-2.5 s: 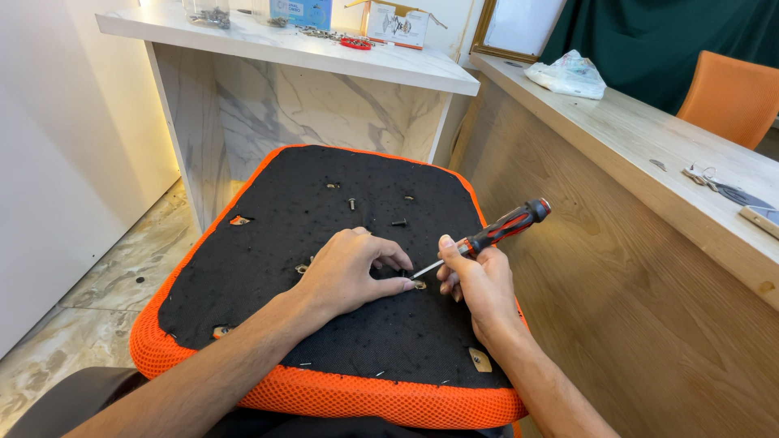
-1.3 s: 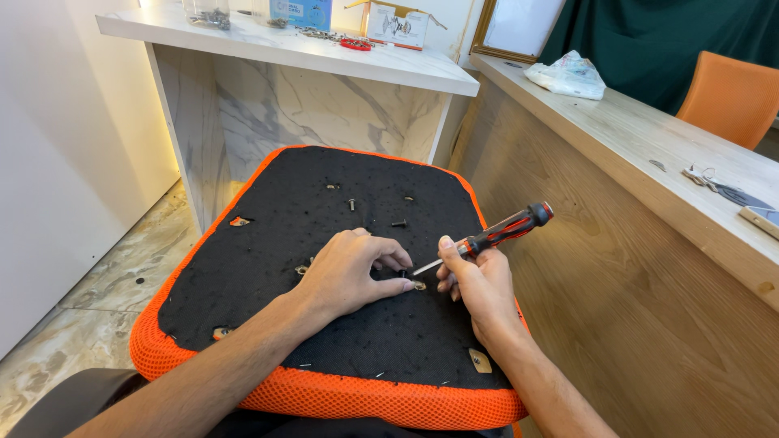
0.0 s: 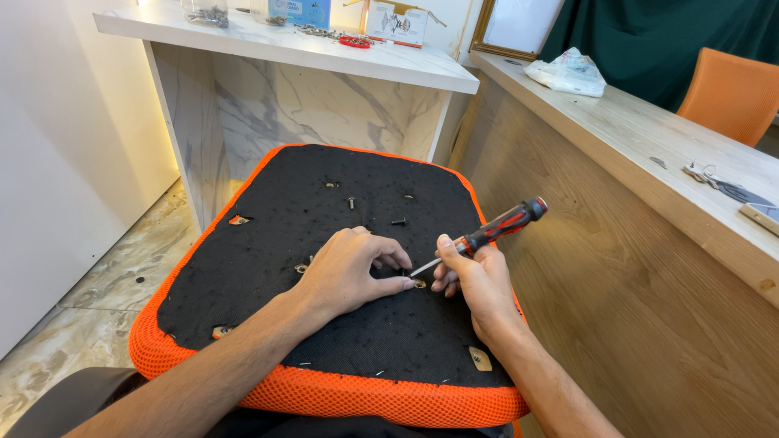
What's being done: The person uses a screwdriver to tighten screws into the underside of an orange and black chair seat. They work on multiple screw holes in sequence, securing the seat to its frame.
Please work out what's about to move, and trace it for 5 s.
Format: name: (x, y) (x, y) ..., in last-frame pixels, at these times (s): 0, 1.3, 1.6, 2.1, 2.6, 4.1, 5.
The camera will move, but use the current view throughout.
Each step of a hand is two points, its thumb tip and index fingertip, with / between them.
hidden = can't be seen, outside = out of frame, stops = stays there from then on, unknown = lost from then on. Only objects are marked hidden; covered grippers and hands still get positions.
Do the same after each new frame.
red and black screwdriver: (481, 237) (482, 238) (486, 237) (487, 242) (490, 242) (540, 241) (544, 237)
small black screw: (404, 273) (406, 274) (409, 274) (406, 275) (409, 275) (422, 296) (458, 270)
left hand: (409, 286)/(406, 267) (413, 286)/(409, 266) (412, 287)/(407, 266) (412, 289)/(407, 268) (410, 290)/(406, 268) (413, 302)/(424, 289) (464, 269)/(456, 263)
right hand: (441, 236)/(442, 258) (438, 241)/(440, 265) (445, 236)/(449, 266) (447, 239)/(448, 266) (449, 238)/(448, 255) (515, 225)/(508, 241) (520, 217)/(505, 241)

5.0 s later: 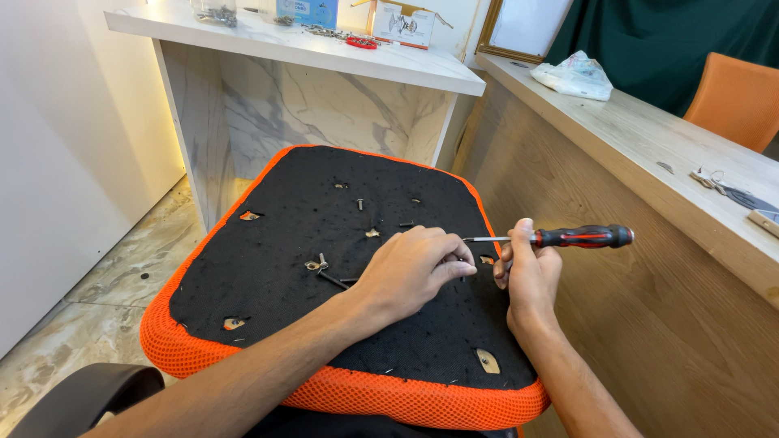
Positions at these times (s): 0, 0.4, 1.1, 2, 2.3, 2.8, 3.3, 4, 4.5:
red and black screwdriver: (550, 238) (561, 242) (557, 234) (543, 235) (541, 235) (538, 230) (509, 233) (507, 229) (478, 216)
small black screw: (465, 271) (464, 304) (428, 297) (425, 269) (430, 270) (433, 274) (433, 273) (435, 276) hidden
left hand: (471, 270)/(463, 265) (468, 296)/(467, 292) (428, 294)/(433, 289) (416, 275)/(422, 269) (424, 277)/(426, 269) (433, 282)/(434, 273) (431, 284)/(437, 263) (431, 285)/(435, 270) (432, 287)/(427, 275)
right hand: (527, 218)/(510, 242) (550, 221)/(529, 246) (534, 217)/(522, 244) (521, 221)/(507, 248) (518, 221)/(506, 250) (513, 221)/(495, 250) (474, 235)/(472, 245) (478, 232)/(474, 247) (446, 236)/(450, 225)

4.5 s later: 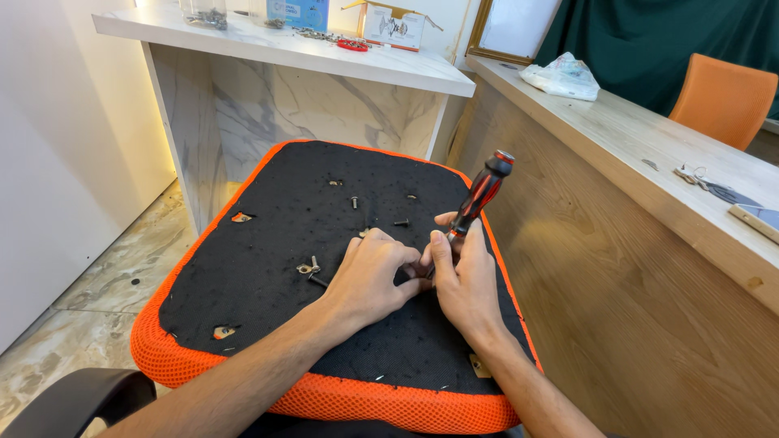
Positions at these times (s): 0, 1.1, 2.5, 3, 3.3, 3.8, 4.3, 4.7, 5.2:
red and black screwdriver: (467, 214) (458, 213) (477, 220) (473, 219) (480, 216) (486, 219) (493, 232) (487, 221) (481, 218)
left hand: (423, 286)/(418, 274) (419, 288)/(417, 281) (323, 237)/(318, 221) (300, 228)/(248, 199) (296, 232)/(247, 205) (367, 268)/(355, 235) (376, 310)/(382, 270) (367, 289)/(384, 268) (385, 291)/(373, 229)
right hand: (435, 234)/(441, 224) (457, 227)/(438, 215) (461, 226)/(456, 228) (467, 227)/(448, 221) (483, 228)/(455, 220) (470, 222)/(460, 225) (473, 218)/(469, 228) (473, 221)/(472, 226) (468, 216)/(463, 227)

